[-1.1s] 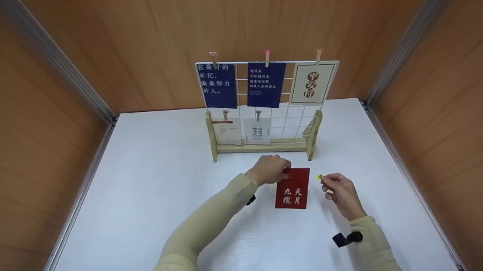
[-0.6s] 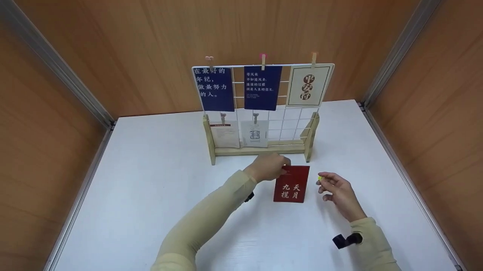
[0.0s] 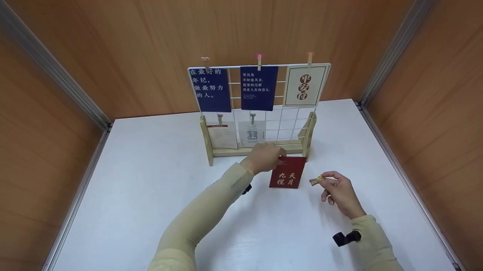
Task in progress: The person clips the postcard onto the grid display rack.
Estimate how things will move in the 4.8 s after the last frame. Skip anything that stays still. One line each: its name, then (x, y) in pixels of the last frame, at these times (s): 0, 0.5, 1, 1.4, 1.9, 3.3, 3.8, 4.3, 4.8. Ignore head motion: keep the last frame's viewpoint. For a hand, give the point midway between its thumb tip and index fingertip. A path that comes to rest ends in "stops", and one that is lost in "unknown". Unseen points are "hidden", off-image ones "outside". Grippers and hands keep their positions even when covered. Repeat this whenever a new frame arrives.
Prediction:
red postcard with Chinese characters: (288, 172) (290, 155) (290, 142) (291, 130) stops
small wooden clip with yellow decoration: (316, 181) (317, 181) (318, 182) (317, 183) (312, 172) hidden hidden hidden hidden
left hand: (281, 160) (281, 147) (282, 135) (281, 124) stops
right hand: (316, 179) (316, 180) (318, 183) (316, 183) (310, 171) (293, 115) stops

